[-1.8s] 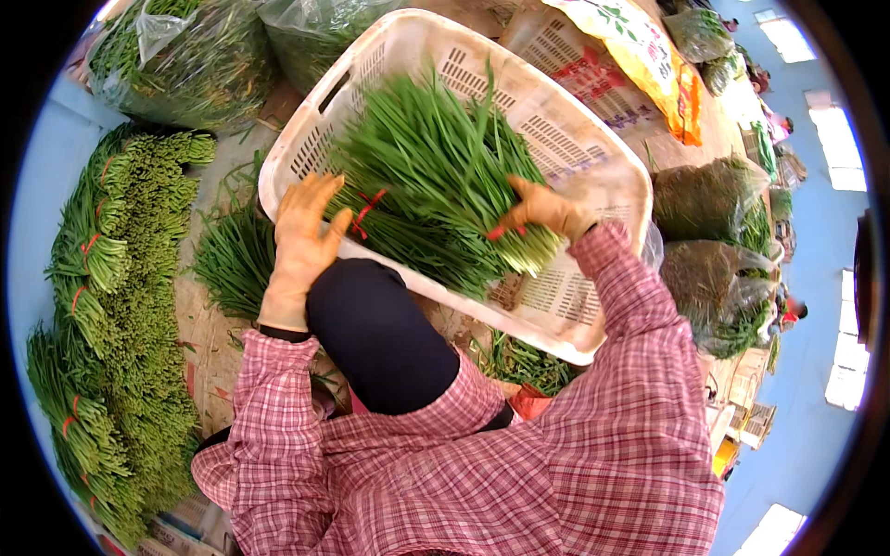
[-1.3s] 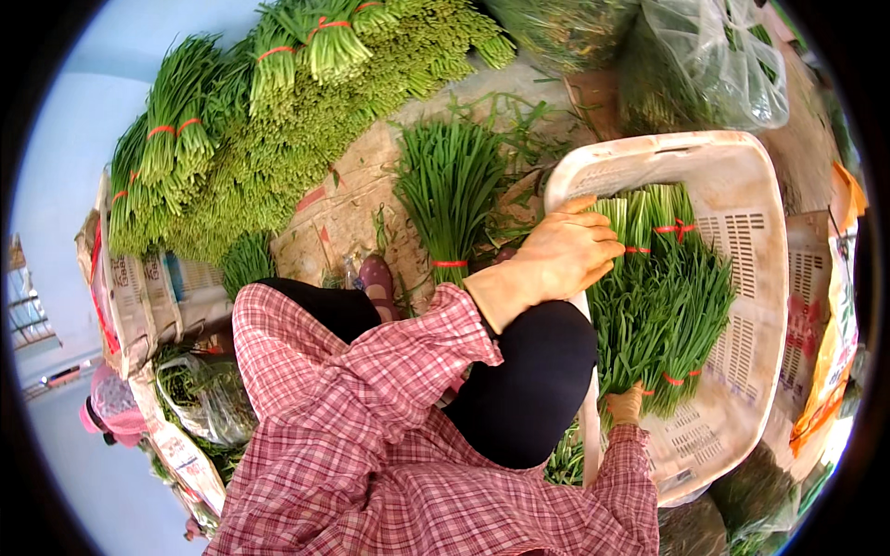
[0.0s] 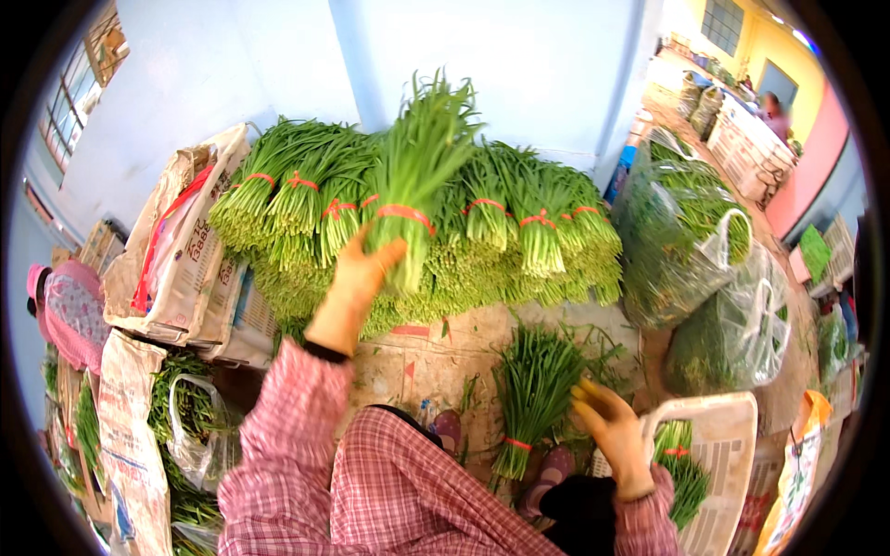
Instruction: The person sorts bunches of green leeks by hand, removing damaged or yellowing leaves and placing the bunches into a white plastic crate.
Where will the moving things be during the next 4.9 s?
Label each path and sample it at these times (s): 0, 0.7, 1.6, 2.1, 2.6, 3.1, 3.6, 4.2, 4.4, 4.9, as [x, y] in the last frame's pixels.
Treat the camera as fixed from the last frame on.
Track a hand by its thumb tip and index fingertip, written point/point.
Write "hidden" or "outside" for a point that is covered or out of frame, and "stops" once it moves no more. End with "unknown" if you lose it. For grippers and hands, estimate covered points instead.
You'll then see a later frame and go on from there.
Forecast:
bunch of green leeks with red tie: [417, 181] [539, 418] [555, 411] [552, 409] [550, 404] [531, 397] [520, 392] [516, 391] [515, 394] [532, 401]
left hand: [407, 244]/[380, 226] [520, 401]/[533, 388] [542, 423]/[542, 399] [543, 426]/[542, 401] [553, 438]/[551, 412] [544, 427]/[542, 405] [532, 414]/[538, 405] [526, 410]/[529, 408] [531, 413]/[534, 408] [531, 410]/[536, 405]
right hand: [584, 409]/[589, 383] [596, 428]/[608, 407] [625, 370]/[632, 348] [609, 380]/[613, 368] [582, 327]/[594, 312] [565, 295]/[567, 266] [584, 316]/[580, 300] [586, 296]/[582, 283] [571, 324]/[577, 323] [622, 298]/[623, 290]

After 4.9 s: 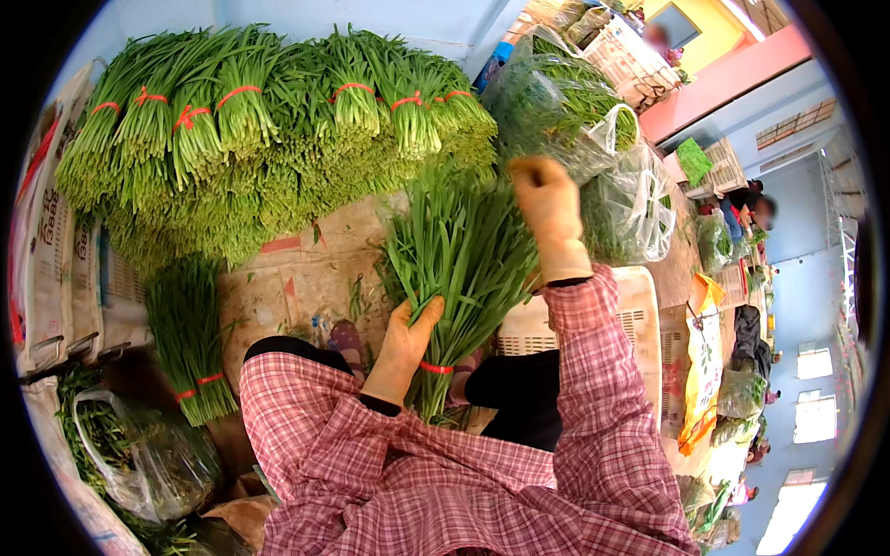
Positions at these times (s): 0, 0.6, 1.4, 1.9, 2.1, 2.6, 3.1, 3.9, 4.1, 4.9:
bunch of green leeks with red tie: [448, 285] [467, 287] [456, 292] [456, 299] [452, 294] [448, 296] [446, 297] [448, 296] [448, 295] [452, 277]
left hand: [437, 299]/[436, 294] [402, 284]/[396, 270] [445, 298]/[437, 289] [435, 300]/[425, 289] [429, 304]/[431, 295] [443, 305]/[436, 302] [441, 308]/[434, 305] [442, 308]/[434, 304] [439, 306]/[431, 305] [471, 304]/[453, 277]
right hand: [519, 170]/[518, 163] [485, 308]/[471, 294] [473, 294]/[472, 282] [478, 286]/[475, 287] [522, 279]/[534, 269] [486, 275]/[484, 272] [485, 278]/[484, 276] [470, 297]/[481, 283] [475, 293]/[473, 290] [449, 316]/[467, 284]

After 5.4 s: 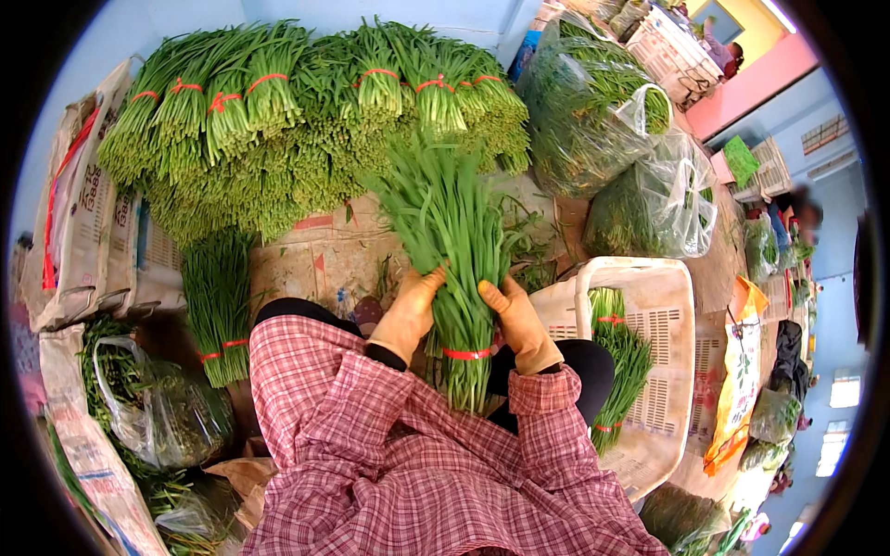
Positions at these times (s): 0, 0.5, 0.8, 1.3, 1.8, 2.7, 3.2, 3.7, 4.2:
bunch of green leeks with red tie: [456, 271] [459, 265] [466, 273] [465, 277] [475, 282] [483, 282] [479, 283] [470, 273] [472, 271]
left hand: [447, 257]/[450, 249] [455, 265]/[447, 260] [476, 280]/[469, 269] [481, 287]/[476, 280] [482, 294]/[477, 288] [485, 305]/[483, 296] [475, 291]/[468, 290] [466, 278]/[460, 272] [463, 276]/[457, 268]
right hand: [482, 283]/[479, 266] [537, 236]/[542, 217] [491, 191]/[487, 167] [472, 212]/[480, 198] [479, 215]/[490, 205] [472, 234]/[479, 226] [588, 152]/[571, 151] [527, 217]/[541, 200] [544, 199]/[541, 199]

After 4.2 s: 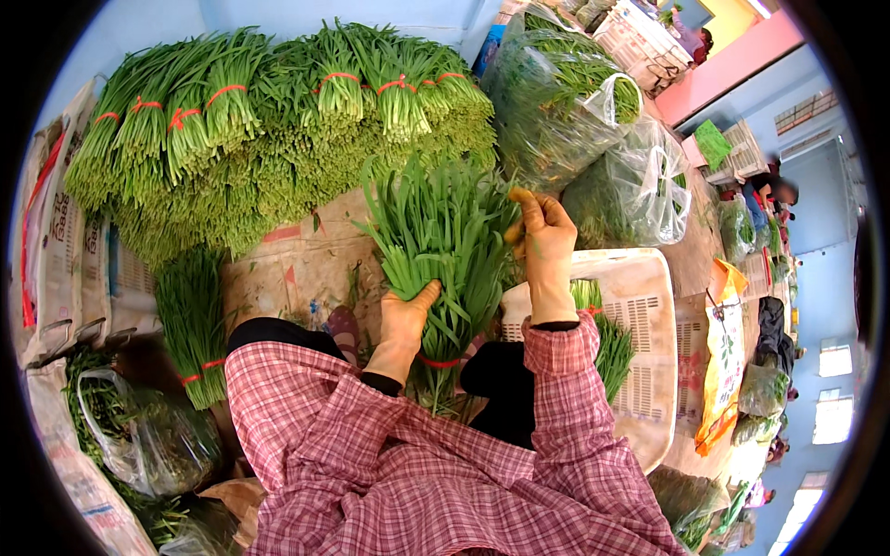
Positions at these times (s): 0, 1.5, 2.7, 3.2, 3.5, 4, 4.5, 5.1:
bunch of green leeks with red tie: [445, 275] [417, 263] [416, 272] [424, 257] [450, 262] [445, 255] [653, 310] [504, 397]
left hand: [436, 282]/[430, 273] [403, 262]/[395, 259] [385, 261]/[387, 259] [414, 255]/[392, 239] [385, 264]/[375, 260] [406, 259]/[418, 238] [419, 264]/[415, 254] [472, 286]/[472, 266]
right hand: [515, 199]/[512, 199] [427, 339]/[468, 283] [581, 223]/[568, 231] [427, 313]/[456, 275] [471, 283]/[449, 286] [455, 287]/[446, 271] [664, 326]/[666, 297] [511, 449]/[529, 436]

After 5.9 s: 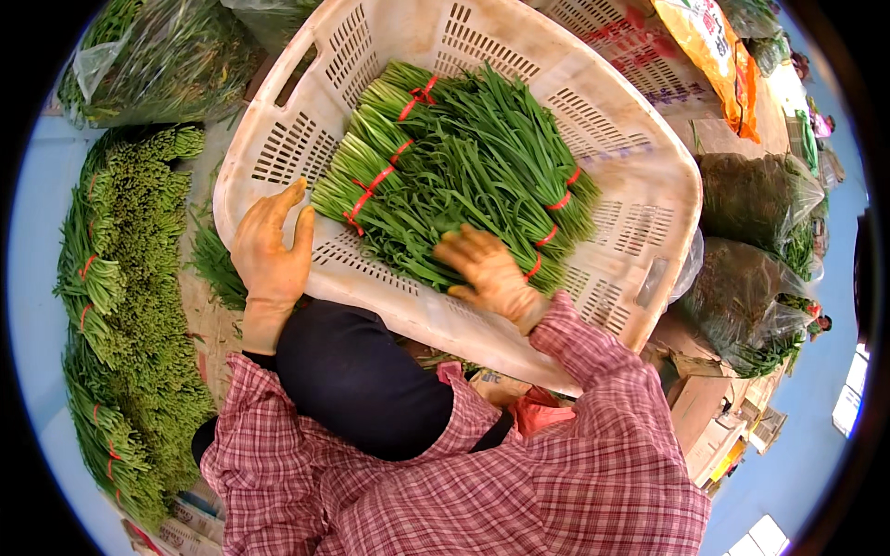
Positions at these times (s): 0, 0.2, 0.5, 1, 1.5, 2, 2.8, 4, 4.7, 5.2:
white plastic crate: [462, 188] [462, 188] [462, 188] [462, 188] [462, 188] [462, 188] [462, 188] [444, 159] [469, 166] [461, 123]
bunch of green leeks with red tie: [452, 250] [459, 241] [432, 261] stops
left hand: [303, 210]/[301, 182] [304, 207]/[302, 181] [300, 214]/[297, 186] [312, 208]/[304, 184] [315, 205]/[306, 183] [312, 204]/[305, 181] [311, 205]/[304, 184] [320, 206]/[309, 184] [297, 258]/[301, 243] [193, 354]/[164, 335]
right hand: [453, 288]/[444, 248] [437, 272]/[421, 248] [485, 203]/[488, 175] [500, 125]/[503, 106] [419, 210]/[420, 208] [438, 219]/[431, 212] [434, 219]/[429, 211] [494, 129]/[503, 102] [488, 341]/[483, 300] [527, 325]/[513, 305]

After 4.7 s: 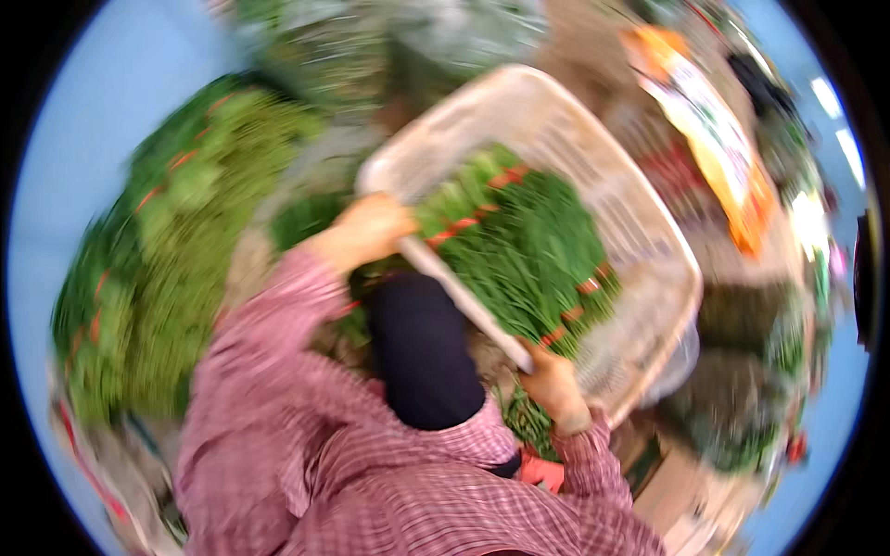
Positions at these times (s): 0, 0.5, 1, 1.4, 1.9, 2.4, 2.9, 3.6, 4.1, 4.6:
white plastic crate: [535, 243] [535, 214] [542, 211] stops
bunch of green leeks with red tie: hidden [231, 413] [231, 413] [232, 402] [223, 395] [92, 288] [215, 225] [244, 213] [240, 238] [253, 242]
left hand: [402, 245]/[411, 236] [301, 254]/[290, 223] [271, 442]/[254, 452] [270, 421]/[251, 439] [231, 405]/[235, 389] [162, 357]/[137, 343] [203, 266]/[197, 248] [219, 266]/[205, 235] [217, 262]/[219, 252] [218, 267]/[222, 255]
right hand: [516, 369]/[523, 335] [546, 370]/[539, 353] [533, 343]/[533, 325] [529, 333]/[535, 316] [518, 300]/[526, 279] [137, 323]/[128, 260] [209, 252]/[213, 215] [248, 257]/[250, 217] [239, 250]/[249, 229] [254, 236]/[261, 217]

